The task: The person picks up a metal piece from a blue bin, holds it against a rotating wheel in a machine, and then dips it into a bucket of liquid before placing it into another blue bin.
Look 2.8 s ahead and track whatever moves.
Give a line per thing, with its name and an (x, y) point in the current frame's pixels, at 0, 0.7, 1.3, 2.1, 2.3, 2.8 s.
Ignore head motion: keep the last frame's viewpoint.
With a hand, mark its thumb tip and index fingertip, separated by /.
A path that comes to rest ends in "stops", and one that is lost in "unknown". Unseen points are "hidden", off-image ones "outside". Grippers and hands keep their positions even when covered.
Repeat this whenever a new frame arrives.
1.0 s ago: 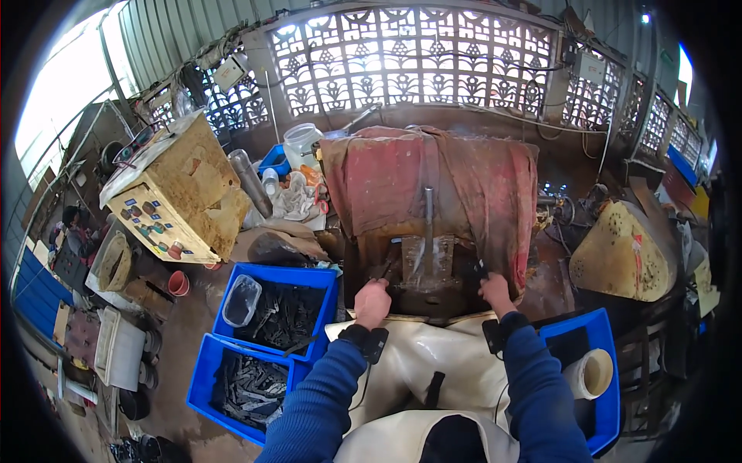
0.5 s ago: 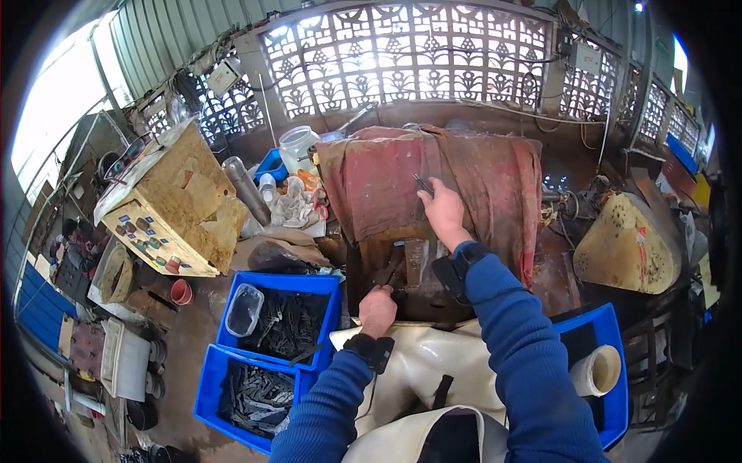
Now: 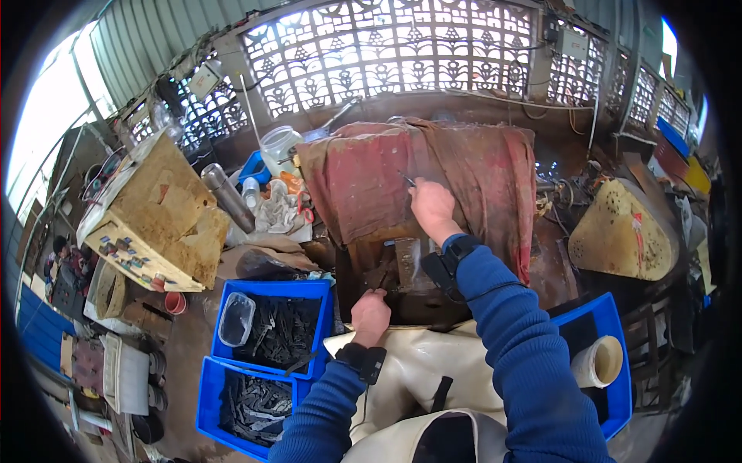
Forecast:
metal clamp fixture with lever handle: (417, 262) (418, 262) (419, 266) (439, 299) (441, 298) (440, 306)
thin dark metal blade: (381, 281) (383, 282) (381, 280) (396, 288) (397, 282) (399, 266)
thin dark metal blade: (409, 181) (403, 177) (405, 178) (428, 366) (428, 366) (468, 317)
left hand: (379, 301)/(384, 294) (377, 303)/(383, 296) (377, 300)/(382, 294) (385, 294)/(389, 287) (391, 294)/(389, 295) (395, 287)/(387, 290)
right hand: (411, 190)/(419, 190) (411, 192)/(413, 191) (412, 190)/(418, 191) (444, 369)/(441, 362) (441, 371)/(440, 362) (459, 304)/(455, 300)

